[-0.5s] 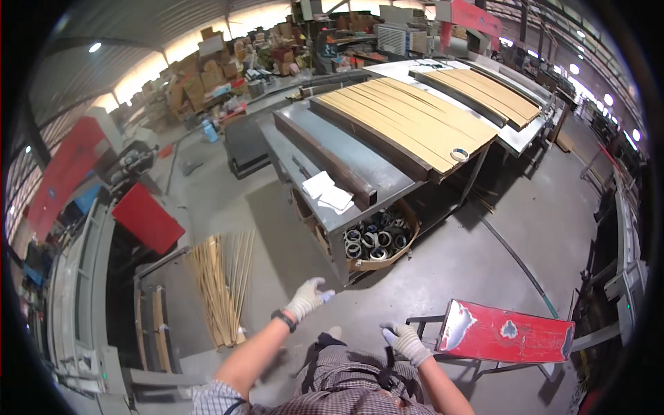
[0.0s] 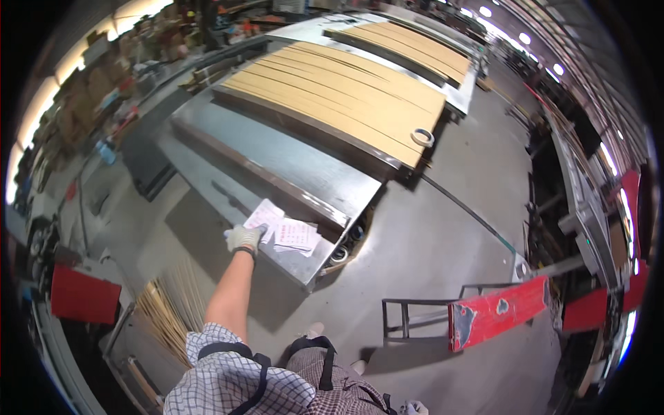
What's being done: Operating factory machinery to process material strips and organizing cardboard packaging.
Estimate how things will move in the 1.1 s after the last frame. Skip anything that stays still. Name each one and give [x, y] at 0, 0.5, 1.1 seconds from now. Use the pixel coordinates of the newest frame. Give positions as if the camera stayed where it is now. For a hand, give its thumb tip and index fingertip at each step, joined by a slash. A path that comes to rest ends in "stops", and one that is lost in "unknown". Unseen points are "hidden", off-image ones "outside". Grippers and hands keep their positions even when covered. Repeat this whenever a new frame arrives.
stack of white paper labels with red print: [264, 219] [394, 274] hidden
left hand: [267, 228]/[245, 230] [352, 259]/[346, 248] outside
right hand: [408, 405]/[405, 405] outside outside

